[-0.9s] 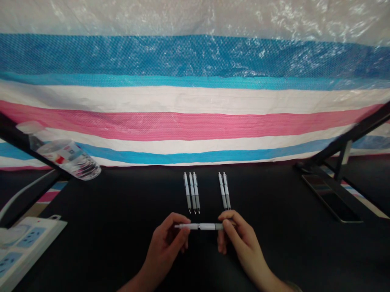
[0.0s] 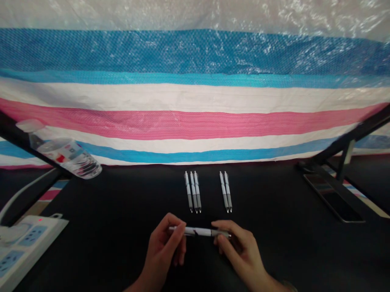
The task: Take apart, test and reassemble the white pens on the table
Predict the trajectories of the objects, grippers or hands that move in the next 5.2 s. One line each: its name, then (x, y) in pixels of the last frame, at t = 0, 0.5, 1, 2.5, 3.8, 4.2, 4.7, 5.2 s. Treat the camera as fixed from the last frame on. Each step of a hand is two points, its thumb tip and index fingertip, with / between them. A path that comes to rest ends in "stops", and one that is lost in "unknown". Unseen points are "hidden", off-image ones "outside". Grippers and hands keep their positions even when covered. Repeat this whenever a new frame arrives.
white pen with gray grip: (200, 232) (199, 226) (199, 227) (200, 222) (193, 225) stops
left hand: (184, 223)/(183, 235) (181, 220)/(182, 228) (180, 221)/(182, 229) (173, 216)/(174, 224) (175, 217)/(176, 225) (177, 216)/(177, 225) stops
right hand: (218, 235)/(211, 230) (222, 222)/(220, 245) (221, 225)/(219, 234) (243, 222)/(242, 226) (215, 233)/(212, 225) (212, 233)/(210, 230) (213, 233)/(211, 254) (213, 234)/(214, 257)

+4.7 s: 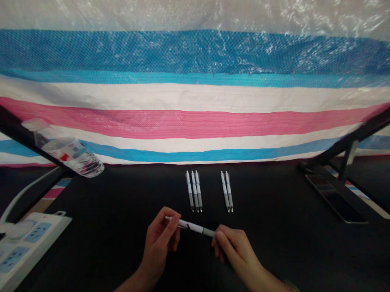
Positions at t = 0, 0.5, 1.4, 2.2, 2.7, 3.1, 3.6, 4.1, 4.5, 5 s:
white pen with gray grip: (194, 227) (195, 227) (188, 226) (188, 226) (188, 229) (188, 228) (188, 205) (188, 193) stops
white pen with gray grip: (225, 191) (225, 191) (225, 191) (225, 191) (225, 191) (225, 191) (225, 191) (225, 191) (225, 192) (226, 203)
left hand: (179, 214)/(179, 222) (179, 214)/(180, 221) (191, 215)/(182, 192) (192, 215)/(184, 194) (190, 212)/(182, 195) (190, 212)/(182, 196) (193, 193)/(187, 177) (190, 196)/(187, 184) (198, 232)/(202, 218) (193, 230)/(196, 221)
right hand: (215, 231)/(213, 252) (214, 233)/(215, 256) (206, 240)/(202, 250) (206, 240)/(201, 248) (206, 239)/(202, 248) (205, 240)/(202, 248) (206, 241)/(203, 249) (226, 221)/(213, 212) (222, 215)/(216, 211) (230, 221)/(222, 219)

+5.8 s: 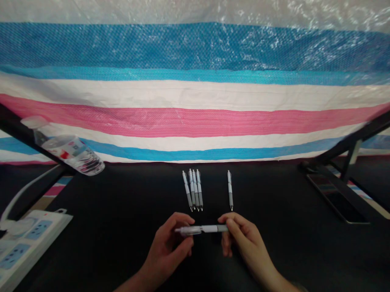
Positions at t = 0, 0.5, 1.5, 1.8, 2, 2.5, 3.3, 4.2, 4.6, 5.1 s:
white pen with gray grip: (208, 229) (204, 232) (199, 228) (199, 227) (199, 227) (199, 227) (200, 221) (196, 224) (196, 226) (197, 229)
left hand: (194, 238)/(194, 226) (191, 229)/(190, 235) (182, 224)/(184, 228) (181, 223)/(183, 228) (181, 223)/(182, 227) (180, 223)/(182, 227) (172, 216)/(174, 220) (178, 219)/(179, 223) (179, 219)/(180, 223) (181, 221)/(182, 225)
right hand: (227, 219)/(218, 225) (215, 234)/(212, 232) (221, 223)/(222, 241) (222, 222)/(222, 238) (224, 219)/(222, 237) (222, 227)/(223, 229) (241, 221)/(241, 223) (220, 229)/(216, 224) (217, 231)/(213, 229) (221, 229)/(216, 247)

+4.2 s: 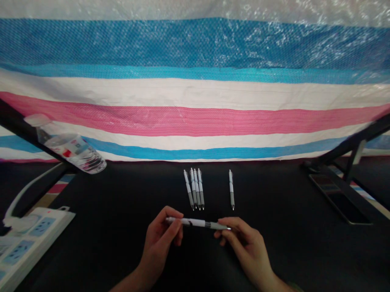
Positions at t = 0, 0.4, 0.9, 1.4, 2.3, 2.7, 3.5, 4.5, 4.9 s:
white pen with gray grip: (199, 223) (198, 225) (199, 228) (198, 226) (198, 226) (196, 223) (188, 225) (187, 224) (188, 227)
left hand: (181, 218)/(181, 222) (181, 218)/(182, 222) (184, 220)/(184, 223) (183, 218)/(184, 223) (184, 217)/(184, 221) (188, 213)/(188, 209) (187, 208)/(181, 191) (186, 206)/(179, 189) (189, 208)/(182, 193)
right hand: (222, 228)/(217, 223) (219, 231)/(215, 228) (223, 228)/(218, 246) (220, 229)/(215, 227) (218, 230)/(220, 250) (209, 239)/(212, 256) (212, 236)/(204, 242) (210, 234)/(204, 238) (211, 236)/(204, 241)

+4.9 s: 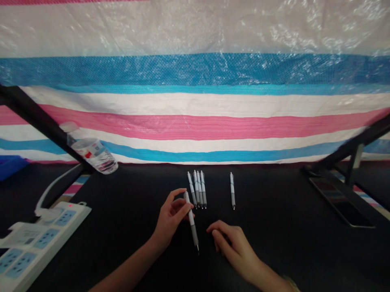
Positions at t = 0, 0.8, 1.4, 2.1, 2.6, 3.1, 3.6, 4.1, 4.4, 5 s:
white pen with gray grip: (191, 221) (190, 191) stops
white pen with gray grip: (232, 191) (232, 191) (228, 195) (215, 221) (201, 230) (202, 225) (200, 224) (201, 226) (200, 224) (201, 220)
left hand: (192, 204)/(186, 191) (191, 179)/(186, 169) (190, 219)/(192, 208) (199, 231)/(196, 212) (192, 224)/(189, 233) (190, 223)/(189, 228) (189, 219)/(185, 224) (189, 221)/(186, 225) (188, 219)/(185, 224) (183, 216)/(180, 220)
right hand: (211, 230)/(206, 236) (216, 226)/(210, 230) (226, 215)/(219, 216) (232, 209)/(234, 216) (216, 231)/(210, 232) (217, 224)/(215, 233) (216, 227)/(219, 233) (220, 222)/(222, 237) (222, 220)/(224, 238) (228, 219)/(229, 223)

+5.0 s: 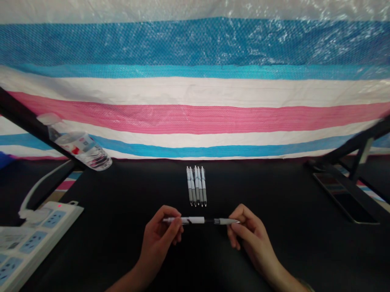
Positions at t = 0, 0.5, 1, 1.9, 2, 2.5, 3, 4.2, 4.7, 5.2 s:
white pen with gray grip: (201, 221) (202, 218) (199, 223) (198, 225) (197, 223) (201, 226) (195, 222) (191, 228) (187, 221) (186, 188)
left hand: (182, 217)/(179, 220) (178, 214)/(176, 218) (187, 220)/(182, 223) (186, 219)/(182, 222) (186, 218)/(181, 221) (188, 225)/(184, 224) (192, 218)/(190, 215) (193, 217)/(186, 195) (190, 209)/(182, 187) (187, 181)/(186, 166)
right hand: (231, 221)/(232, 223) (242, 217)/(243, 219) (221, 228)/(219, 226) (222, 226)/(218, 237) (220, 228)/(216, 221) (222, 222)/(230, 249) (213, 231)/(209, 251) (212, 231)/(205, 240) (211, 230)/(205, 238) (212, 228)/(207, 235)

